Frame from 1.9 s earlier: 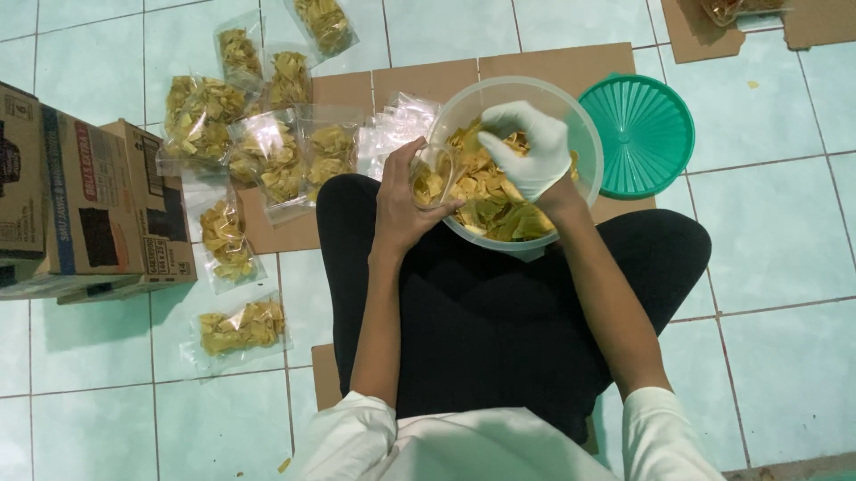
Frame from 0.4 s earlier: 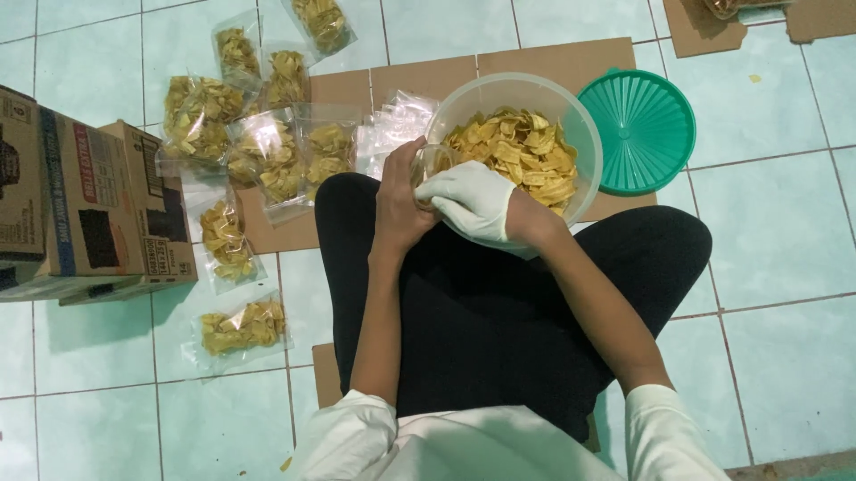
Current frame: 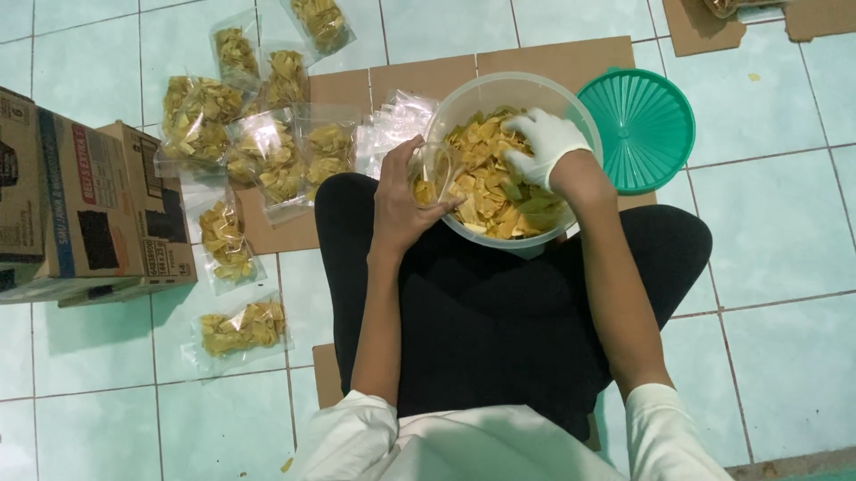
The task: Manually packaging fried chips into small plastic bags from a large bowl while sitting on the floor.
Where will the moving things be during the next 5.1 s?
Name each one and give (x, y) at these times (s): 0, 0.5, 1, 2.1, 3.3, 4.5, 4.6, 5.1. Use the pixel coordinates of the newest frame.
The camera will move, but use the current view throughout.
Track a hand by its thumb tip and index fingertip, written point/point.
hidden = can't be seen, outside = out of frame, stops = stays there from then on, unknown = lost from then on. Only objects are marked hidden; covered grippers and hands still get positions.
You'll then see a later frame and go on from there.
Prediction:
right hand: (507, 154)/(508, 128) (497, 172)/(509, 159) (484, 149)/(480, 130) (448, 177)/(448, 164) (496, 136)/(498, 124) (510, 143)/(510, 145) (511, 143)/(510, 144) (507, 186)/(509, 159)

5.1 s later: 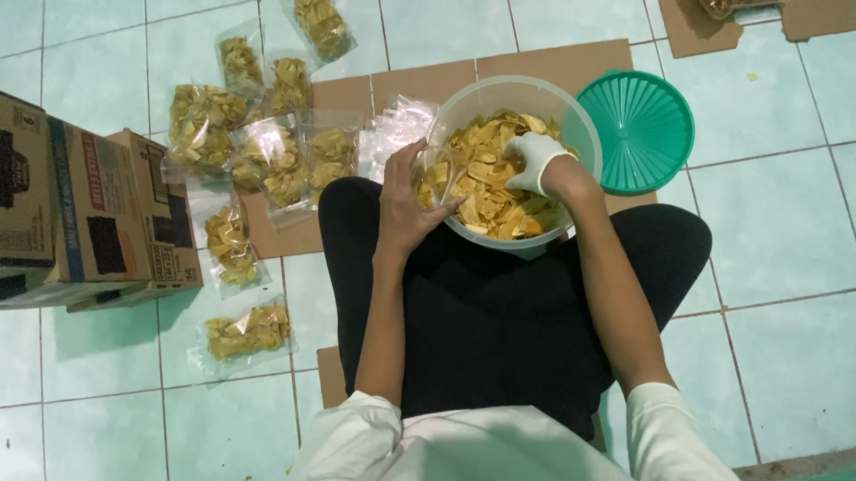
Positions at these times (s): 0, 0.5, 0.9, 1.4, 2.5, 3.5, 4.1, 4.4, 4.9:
right hand: (507, 185)/(510, 159) (491, 159)/(505, 122) (468, 165)/(486, 134) (428, 197)/(433, 172) (504, 173)/(500, 153) (495, 189)/(476, 162) (487, 180)/(483, 158) (486, 164)/(479, 127) (455, 178)/(469, 106)

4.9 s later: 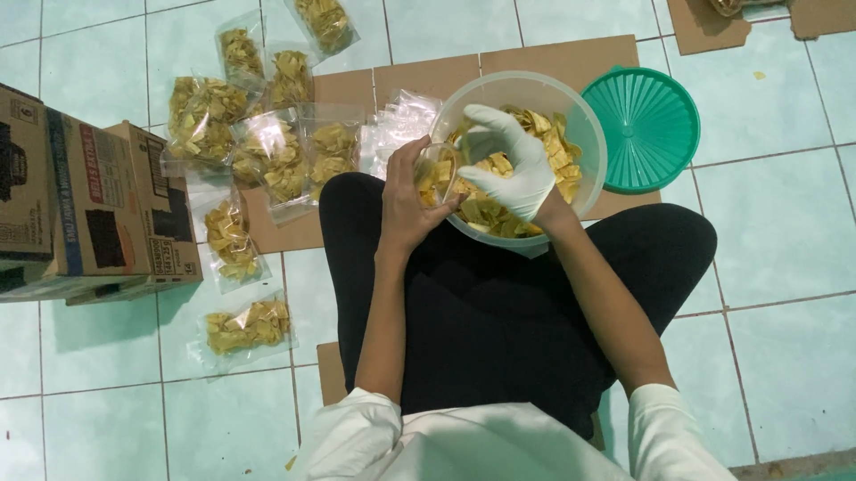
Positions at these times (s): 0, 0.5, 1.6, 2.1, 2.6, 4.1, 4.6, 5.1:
right hand: (456, 176)/(471, 103) (437, 187)/(436, 153) (429, 205)/(432, 163) (427, 217)/(427, 182) (524, 188)/(531, 158) (447, 179)/(439, 172) (444, 215)/(424, 181) (500, 157)/(498, 135)

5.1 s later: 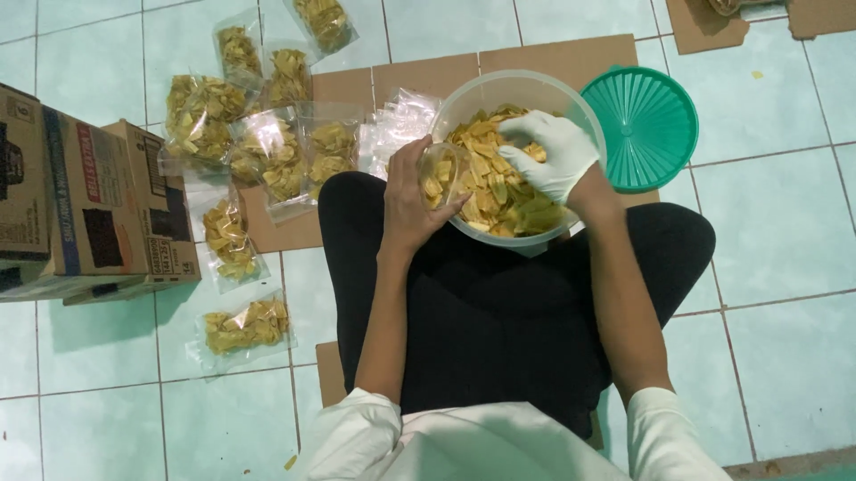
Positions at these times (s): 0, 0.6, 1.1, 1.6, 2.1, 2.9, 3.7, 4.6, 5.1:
left hand: (471, 194)/(429, 137) (470, 195)/(430, 138) (470, 196)/(430, 139) (469, 195)/(429, 139) (470, 194)/(428, 138) (488, 195)/(454, 146) (488, 194)/(445, 144) (493, 206)/(461, 148) (462, 191)/(414, 139)
right hand: (500, 154)/(498, 132) (522, 222)/(532, 207) (515, 199)/(518, 189) (515, 143)/(513, 128) (503, 145)/(499, 117) (480, 165)/(457, 167) (472, 169)/(473, 162) (464, 199)/(453, 200) (506, 150)/(479, 138)

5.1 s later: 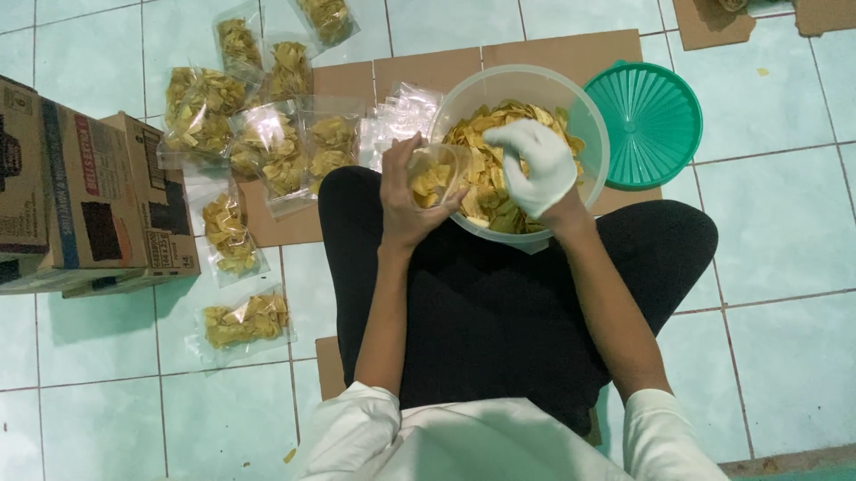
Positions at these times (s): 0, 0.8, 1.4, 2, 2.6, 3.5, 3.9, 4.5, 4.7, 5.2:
small clear plastic bag of chips: (436, 176) (419, 172) (418, 172) (422, 176) (427, 176) (417, 172) (418, 175) (429, 173) (432, 176) (433, 179)
long yellow fried chip: hidden hidden hidden hidden hidden hidden hidden (496, 105) (469, 136) (437, 183)
right hand: (511, 146)/(483, 134) (490, 174)/(491, 160) (493, 130)/(495, 121) (432, 157)/(438, 157) (444, 186)/(444, 187) (497, 183)/(495, 162) (500, 155)/(496, 95) (481, 135)/(520, 52) (458, 150)/(473, 77) (437, 176)/(425, 160)

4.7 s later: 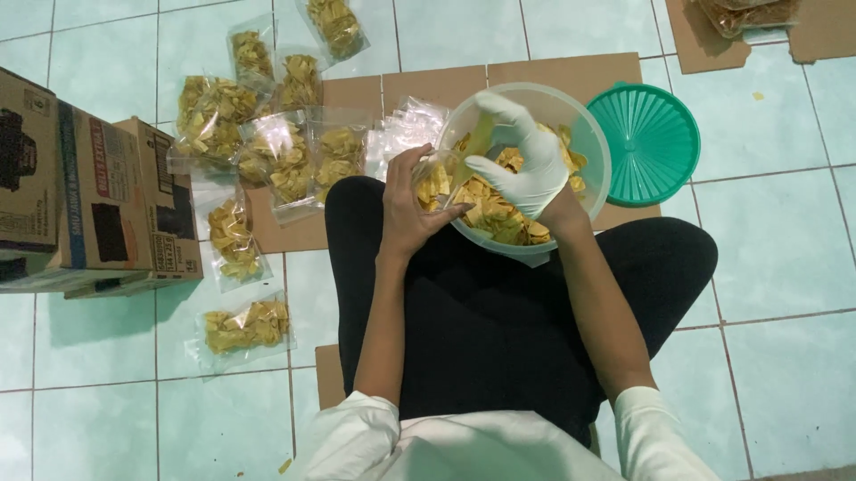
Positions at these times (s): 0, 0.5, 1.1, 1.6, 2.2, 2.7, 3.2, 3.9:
long yellow fried chip: (475, 144) (442, 189) hidden hidden hidden hidden hidden hidden
left hand: (471, 206)/(431, 146) (475, 205)/(431, 145) (476, 203)/(432, 143) (469, 199)/(434, 144) (471, 202)/(432, 148) (463, 197)/(413, 139) (464, 202)/(417, 142) (468, 202)/(424, 144)
right hand: (464, 157)/(481, 88) (442, 183)/(432, 166) (439, 205)/(439, 196) (452, 219)/(449, 218) (472, 177)/(444, 185) (489, 190)/(488, 176) (484, 173)/(479, 167) (490, 147)/(487, 134)

